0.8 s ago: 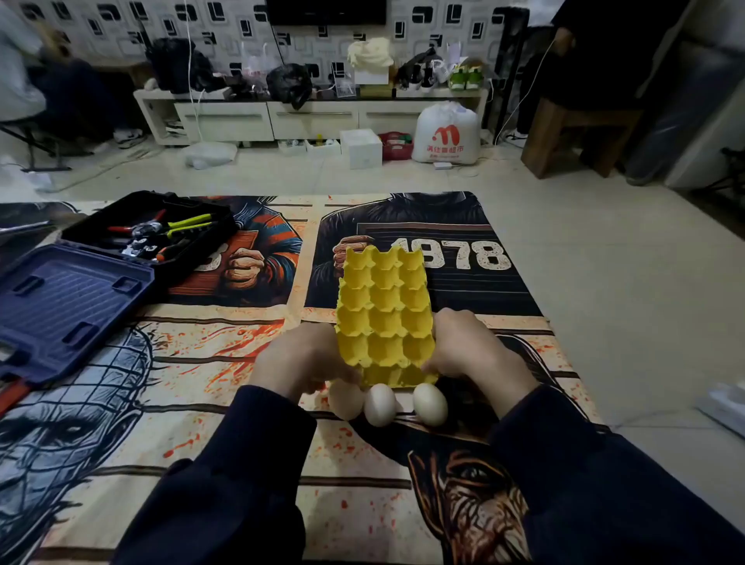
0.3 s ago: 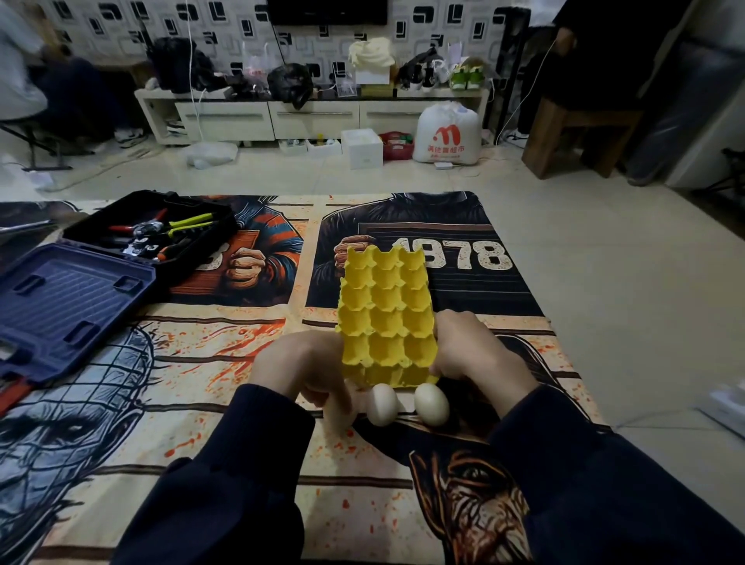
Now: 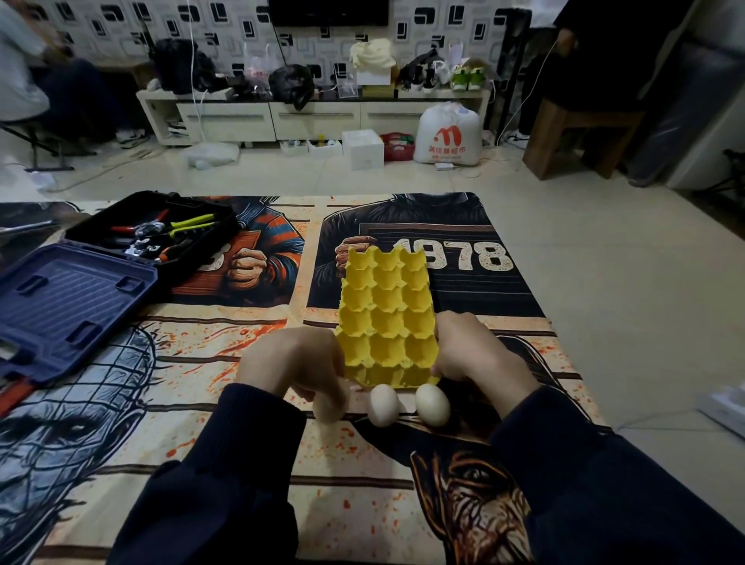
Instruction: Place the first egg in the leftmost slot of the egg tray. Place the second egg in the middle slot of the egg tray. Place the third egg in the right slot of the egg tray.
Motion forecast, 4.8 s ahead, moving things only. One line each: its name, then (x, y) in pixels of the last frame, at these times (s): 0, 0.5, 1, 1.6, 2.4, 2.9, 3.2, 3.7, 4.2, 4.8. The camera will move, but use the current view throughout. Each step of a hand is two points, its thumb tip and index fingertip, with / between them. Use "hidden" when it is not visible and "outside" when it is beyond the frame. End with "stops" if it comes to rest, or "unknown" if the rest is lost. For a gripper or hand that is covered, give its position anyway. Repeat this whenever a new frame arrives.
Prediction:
pale beige egg: (329, 405) (351, 344) stops
white egg: (383, 405) (383, 405) (383, 405) (383, 419) (389, 348) (390, 347) (387, 344) (387, 344) hidden hidden
off-white egg: (433, 405) (433, 405) (433, 405) (433, 405) (433, 405) (433, 405) (436, 409) (434, 413) (424, 345) (425, 348)
left hand: (342, 399)/(345, 378) (359, 339)/(361, 329) (361, 342)/(360, 320) (403, 413)/(401, 393) (400, 341)/(395, 327) (404, 339)/(400, 321) (442, 384)/(432, 376) (441, 417)/(439, 383) (433, 345)/(431, 326) (423, 336)/(426, 324)

